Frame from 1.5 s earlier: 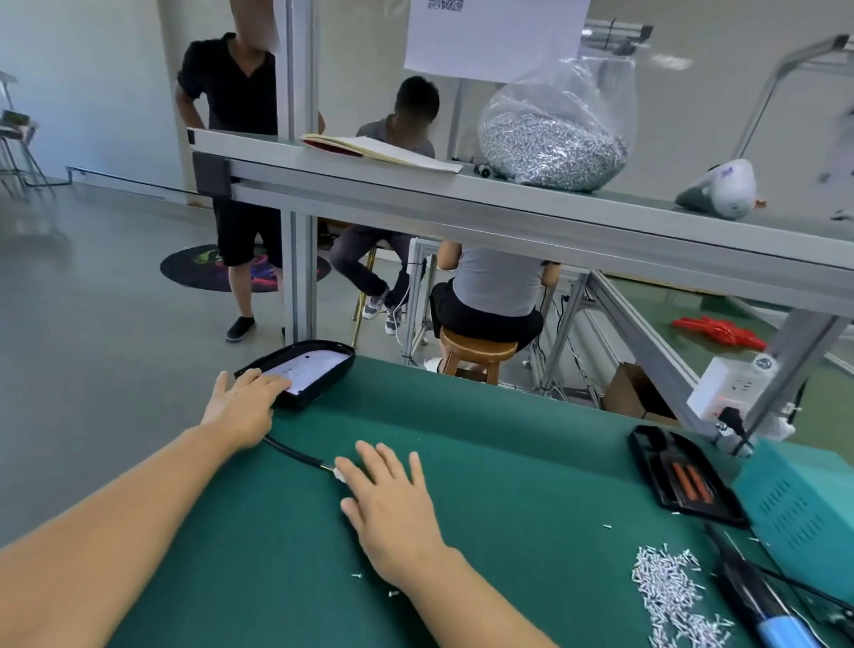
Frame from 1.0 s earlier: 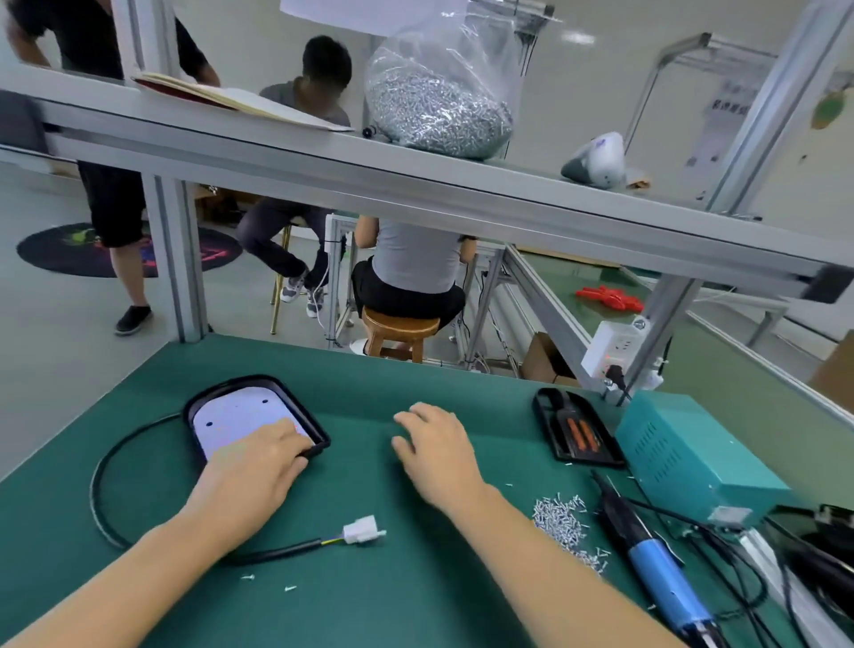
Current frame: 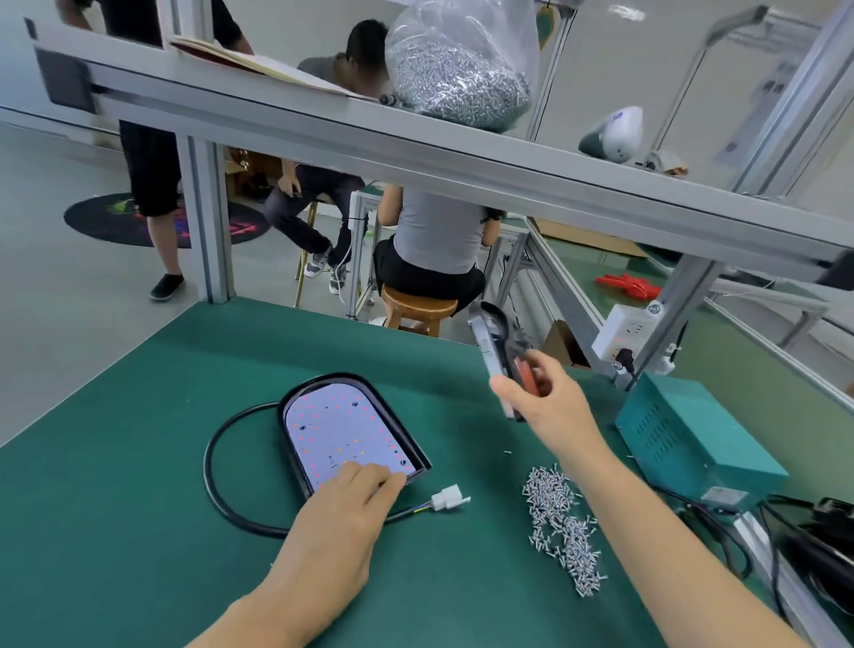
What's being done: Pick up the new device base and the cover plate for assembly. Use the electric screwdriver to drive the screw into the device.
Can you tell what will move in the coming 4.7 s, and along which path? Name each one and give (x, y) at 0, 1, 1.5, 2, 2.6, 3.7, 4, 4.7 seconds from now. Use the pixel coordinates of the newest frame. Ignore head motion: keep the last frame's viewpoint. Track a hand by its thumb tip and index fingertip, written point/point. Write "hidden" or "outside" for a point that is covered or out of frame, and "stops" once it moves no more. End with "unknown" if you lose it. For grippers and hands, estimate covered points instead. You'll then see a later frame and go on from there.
black device base with white LED board and cable: (347, 433) (335, 494) (358, 500) (376, 502) stops
cover plate with two orange strips: (507, 361) (343, 503) (367, 512) (377, 499) stops
blue and black electric screwdriver: (647, 541) (647, 541) (647, 541) (639, 538) (633, 539) (738, 454) (724, 410) (723, 405)
small silver screw: hidden hidden hidden hidden hidden (501, 444) (466, 475) (454, 465)
left hand: (353, 558)/(395, 494) (307, 435)/(315, 452) (303, 460)/(326, 439) (493, 427)/(508, 430) (499, 443)/(505, 444) (498, 452)/(501, 441) (454, 484)/(466, 476) (457, 475)/(469, 465)
right hand: (485, 381)/(509, 353) (310, 552)/(368, 463) (349, 526)/(382, 468) (647, 557)/(660, 539) (623, 544)/(669, 513) (715, 429)/(731, 403) (696, 367)/(739, 355) (687, 361)/(734, 348)

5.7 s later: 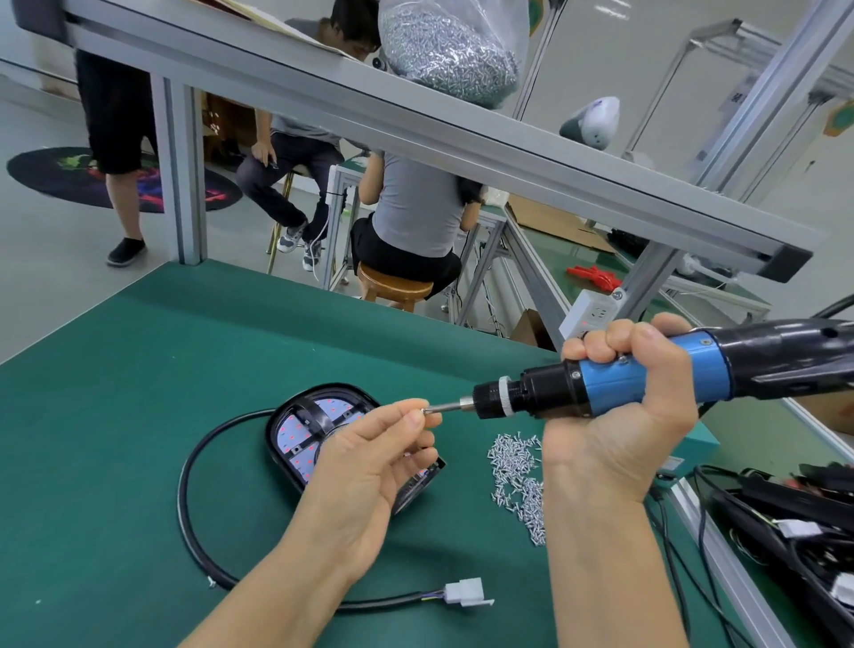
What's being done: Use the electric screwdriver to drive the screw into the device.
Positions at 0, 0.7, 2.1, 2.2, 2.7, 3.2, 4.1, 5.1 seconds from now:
blue and black electric screwdriver: (647, 373) (552, 383) (502, 368) (525, 369) (711, 432) (757, 472) (686, 390) (411, 325)
small silver screw: (424, 410) (421, 458) hidden hidden hidden hidden hidden hidden
small silver screw: hidden hidden hidden hidden hidden hidden (454, 442) (323, 412)
left hand: (426, 420)/(438, 409) (402, 492)/(393, 418) (417, 481)/(400, 417) (411, 488)/(398, 421) (492, 468)/(501, 468) (474, 473)/(500, 478) (448, 455)/(451, 451) (352, 454)/(311, 381)
right hand: (617, 329)/(648, 320) (515, 362)/(544, 345) (454, 374)/(470, 352) (477, 356)/(505, 347) (672, 386)/(706, 393) (711, 422)/(750, 429) (662, 344)/(688, 348) (377, 298)/(388, 305)

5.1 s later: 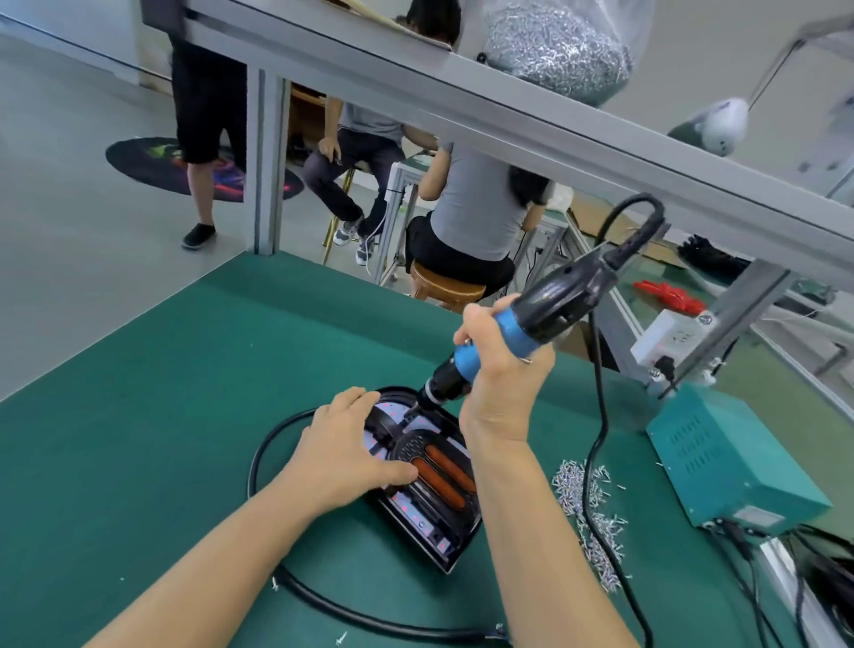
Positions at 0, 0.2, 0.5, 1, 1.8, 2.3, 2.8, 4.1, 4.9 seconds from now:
blue and black electric screwdriver: (500, 341) (500, 348) (742, 413) outside (790, 479) (471, 376) (438, 379) outside outside
small silver screw: hidden hidden hidden hidden hidden hidden hidden (661, 509) (572, 518)
left hand: (416, 465)/(377, 384) (415, 465)/(380, 383) (509, 431)/(512, 429) (543, 495)/(571, 511) (498, 474)/(473, 501) (355, 434)/(355, 411) (350, 440)/(350, 418) (736, 537)/(740, 548) (568, 506)/(571, 505)
right hand: (464, 308)/(480, 318) (470, 314)/(492, 321) (702, 354)/(742, 361) (849, 462)/outside (727, 417)/(770, 417) (434, 337)/(464, 331) (406, 343)/(426, 355) (792, 520)/(804, 511) outside

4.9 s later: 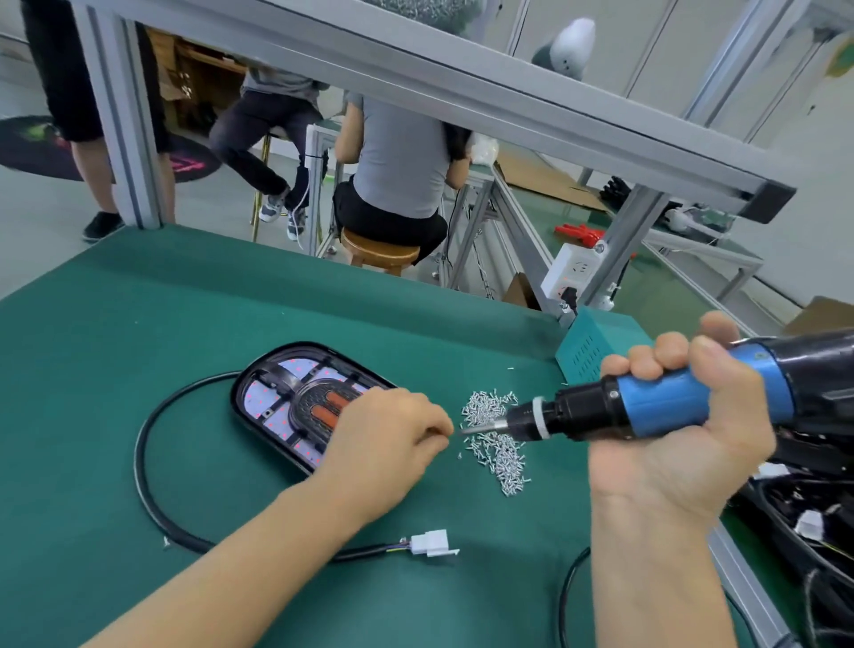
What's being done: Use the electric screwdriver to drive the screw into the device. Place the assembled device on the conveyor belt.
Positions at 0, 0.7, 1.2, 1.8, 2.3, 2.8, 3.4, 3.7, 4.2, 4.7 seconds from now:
black device base with white LED board and cable: (310, 405) (310, 405) (310, 405) (310, 405) (310, 405) (310, 405) (323, 417) (321, 413) (587, 301) (622, 343)
cover plate with two orange strips: (323, 406) (323, 406) (323, 406) (323, 406) (323, 406) (323, 406) (338, 418) (334, 417) (594, 322) (648, 369)
blue and black electric screwdriver: (694, 394) (519, 365) (410, 370) (512, 366) (638, 443) (588, 457) (602, 487) stops
small silver screw: (458, 433) (357, 458) hidden hidden hidden hidden hidden hidden hidden hidden
left hand: (452, 422)/(458, 423) (308, 399)/(329, 381) (314, 419)/(333, 383) (311, 421)/(330, 388) (352, 497)/(351, 480) (334, 565)/(319, 558) (282, 415)/(289, 416) (291, 418)/(282, 390) (435, 282)/(423, 242) (370, 467)/(349, 479)
right hand: (680, 347)/(701, 321) (489, 333)/(515, 305) (384, 351)/(398, 349) (480, 327)/(506, 311) (596, 419)/(622, 421) (567, 445)/(607, 445) (378, 387)/(388, 400) (378, 394)/(373, 413) (634, 347)/(592, 339) (681, 403)/(640, 387)

